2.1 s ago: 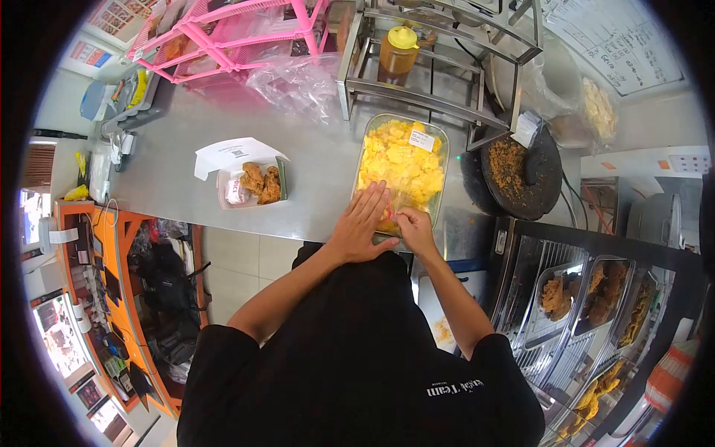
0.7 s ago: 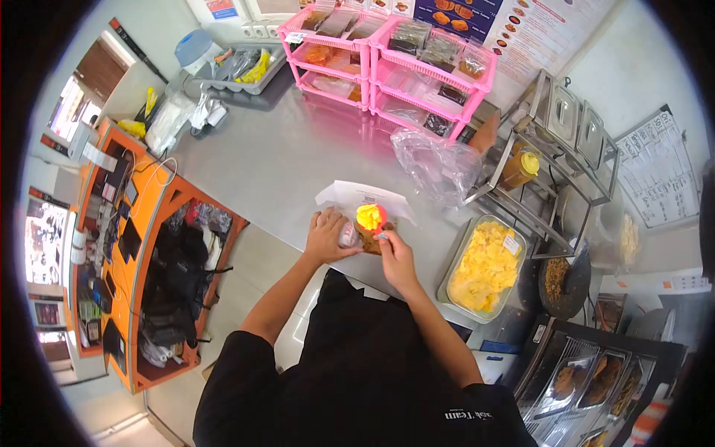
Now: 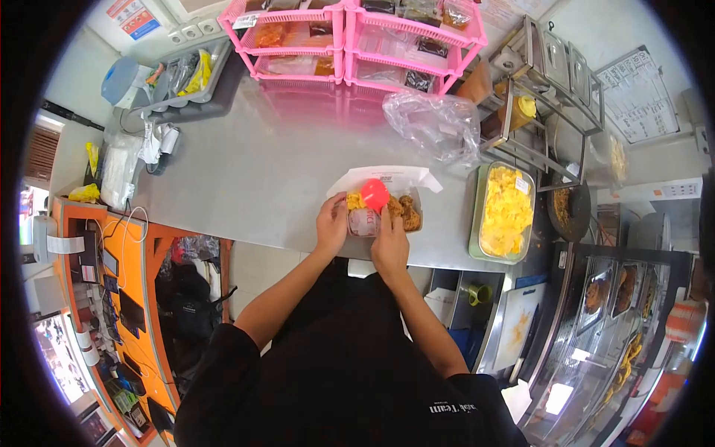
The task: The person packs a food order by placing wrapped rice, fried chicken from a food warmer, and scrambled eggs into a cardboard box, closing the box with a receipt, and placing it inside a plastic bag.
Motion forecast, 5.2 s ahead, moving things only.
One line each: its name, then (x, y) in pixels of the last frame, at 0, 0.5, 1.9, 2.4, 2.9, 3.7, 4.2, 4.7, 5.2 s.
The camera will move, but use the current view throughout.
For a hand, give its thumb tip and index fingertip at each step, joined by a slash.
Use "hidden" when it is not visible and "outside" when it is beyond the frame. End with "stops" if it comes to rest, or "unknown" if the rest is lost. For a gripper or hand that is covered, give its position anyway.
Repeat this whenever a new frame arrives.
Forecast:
red scoop: (374, 194) (360, 200) (504, 234) (496, 238) (497, 233) (510, 245) (484, 227) (368, 198) (361, 197)
left hand: (343, 203)/(344, 194) (345, 206)/(346, 198) (500, 246)/(505, 221) (500, 246)/(503, 221) (495, 244)/(495, 220) (496, 245)/(496, 218) (404, 235)/(404, 234) (341, 205)/(344, 204) (339, 206)/(347, 203)
right hand: (382, 229)/(386, 206) (372, 209)/(379, 210) (510, 251)/(509, 251) (515, 243)/(514, 251) (509, 245)/(507, 248) (528, 255)/(522, 258) (506, 245)/(499, 243) (383, 224)/(382, 209) (378, 213)/(380, 212)

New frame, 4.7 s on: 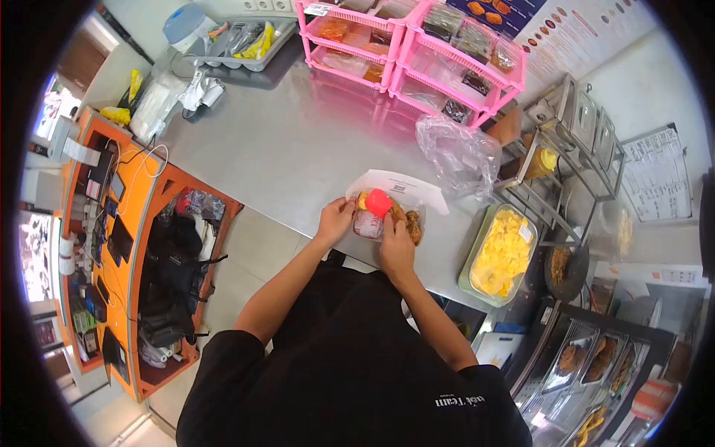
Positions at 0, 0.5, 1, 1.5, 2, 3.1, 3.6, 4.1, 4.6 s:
cardboard takeaway box: (388, 217) (385, 213) (387, 211) (387, 217) (384, 216) hidden (358, 181) (303, 161) (291, 149)
red scoop: (379, 202) (372, 199) (368, 205) (486, 263) (503, 292) (497, 282) stops
paper order receipt: hidden hidden hidden hidden hidden outside (567, 425) (608, 346) (365, 176)
left hand: (352, 202)/(355, 201) (350, 201)/(358, 201) (348, 198)/(357, 201) (357, 200)/(357, 201) (356, 204)/(356, 199) (446, 220)/(438, 206) (377, 192)/(364, 186) (274, 168)/(270, 171) (256, 143)/(259, 147)
right hand: (386, 229)/(388, 215) (384, 216)/(387, 216) (379, 225)/(381, 220) (492, 283)/(486, 283) (510, 304)/(508, 305) outside (564, 419)/(559, 422) (605, 347)/(601, 347) (372, 184)/(390, 174)

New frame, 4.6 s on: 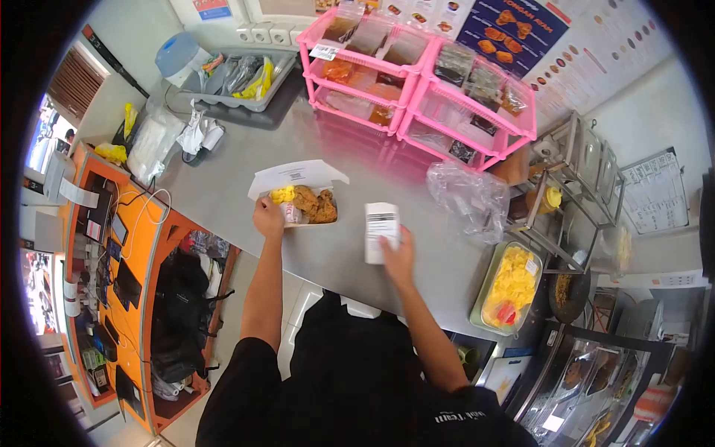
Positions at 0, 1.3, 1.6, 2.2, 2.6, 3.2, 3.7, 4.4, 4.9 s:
paper order receipt: (381, 231) (339, 222) (339, 223) (339, 224) (340, 224) (340, 223) (340, 223) (339, 223) (337, 241)
left hand: (265, 197)/(268, 198) (328, 244)/(329, 224) (328, 246)/(329, 226) (329, 245)/(330, 225) (329, 245)/(330, 225) (329, 247)/(330, 225) (329, 247)/(330, 224) (329, 247)/(330, 224) (330, 257)/(321, 225)
right hand: (389, 240)/(405, 227) (345, 244)/(348, 232) (341, 249)/(342, 242) (351, 250)/(349, 238) (349, 248)/(347, 237) (332, 251)/(329, 244) (343, 248)/(343, 241) (348, 237)/(345, 230) (347, 233)/(357, 221)

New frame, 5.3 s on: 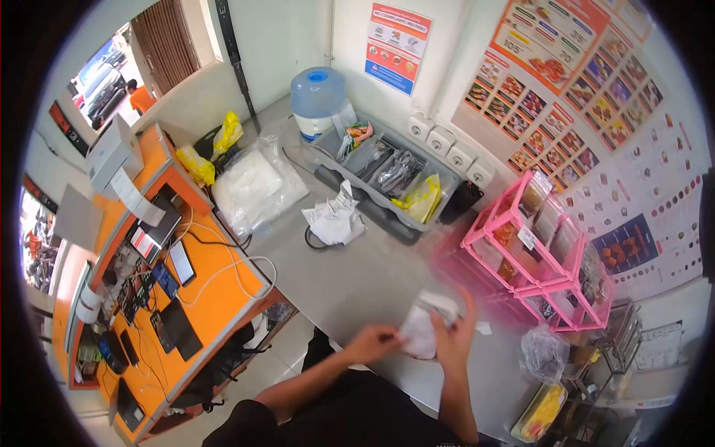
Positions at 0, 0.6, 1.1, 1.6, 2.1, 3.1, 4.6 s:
cardboard takeaway box: (439, 307) (439, 307) (462, 342) (462, 356) (459, 361) (450, 351) (451, 348)
paper order receipt: (420, 332) (337, 217) stops
left hand: (402, 340)/(400, 343) (329, 227)/(319, 230) (431, 334)/(427, 321) (431, 354)/(419, 334) (418, 331)/(406, 329) (416, 329)/(406, 335) (438, 368)/(452, 346)
right hand: (432, 315)/(459, 288) (365, 195)/(370, 181) (450, 346)/(478, 335) (463, 341)/(469, 330) (473, 333)/(473, 327) (472, 338)/(468, 333) (454, 363)/(450, 351)

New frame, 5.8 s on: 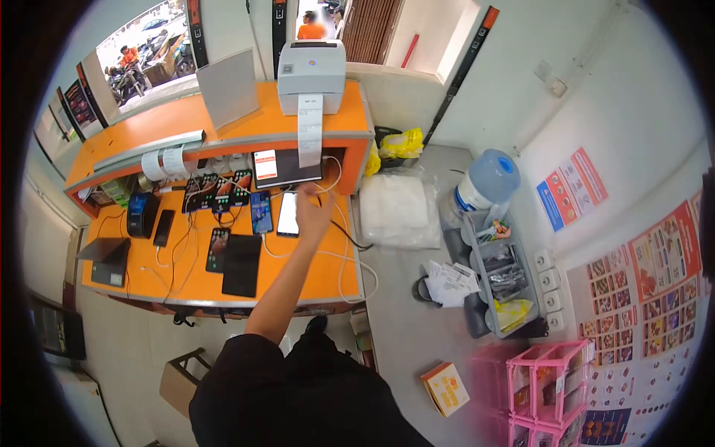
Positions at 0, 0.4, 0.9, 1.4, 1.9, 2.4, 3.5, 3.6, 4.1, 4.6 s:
cardboard takeaway box: (445, 389) (445, 389) (445, 389) (445, 389) (445, 389) (449, 389) (447, 390) (447, 390) (450, 383) outside
small white sticker label: (309, 159) (316, 147) (294, 144) (289, 178) (448, 378) (446, 412) (448, 406) (447, 407) hidden hidden
left hand: (337, 197)/(320, 194) (315, 160)/(311, 157) (301, 159)/(300, 152) (306, 183)/(297, 177) (436, 371)/(433, 370) (437, 400)/(449, 400) (434, 395)/(442, 397) (434, 396)/(441, 397) (436, 401)/(443, 399) (475, 435)/(485, 423)
right hand: (382, 405)/(384, 408) (378, 308)/(384, 307) (301, 153)/(302, 140) (378, 170)/(380, 165) (439, 381)/(445, 380) (442, 413)/(437, 413) (447, 407)/(450, 406) (445, 409)/(448, 407) (444, 399)/(461, 386) outside/(456, 446)

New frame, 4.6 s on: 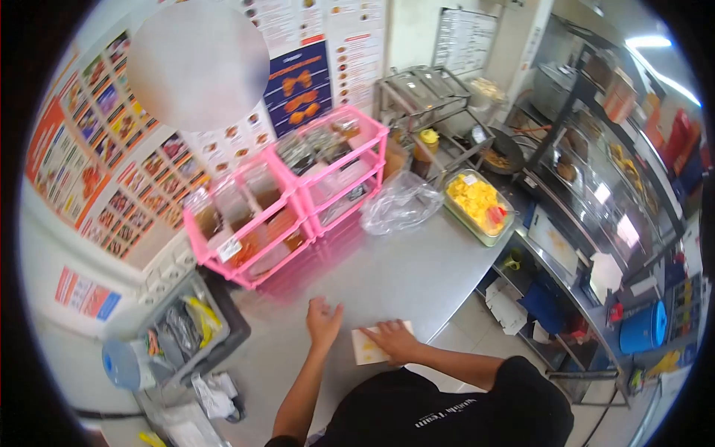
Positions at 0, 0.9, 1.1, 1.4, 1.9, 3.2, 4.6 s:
cardboard takeaway box: (381, 342) (315, 378) (317, 399) (322, 397) (298, 345) (301, 358) (232, 437)
crumpled clear plastic bag: (400, 203) (333, 325) (314, 354) (312, 366) (300, 355) (388, 257) (388, 257)
flat clear plastic carrier bag: hidden hidden hidden hidden hidden (193, 440) outside
left hand: (341, 306)/(323, 298) (313, 363)/(310, 354) (298, 388)/(293, 378) (293, 396)/(285, 387) (285, 357)/(278, 356) (206, 446)/outside outside
right hand: (388, 360)/(362, 327) (338, 382)/(313, 376) (338, 402)/(313, 399) (336, 396)/(313, 389) (308, 382)/(287, 325) (281, 386)/(260, 365) (189, 442)/(186, 442)

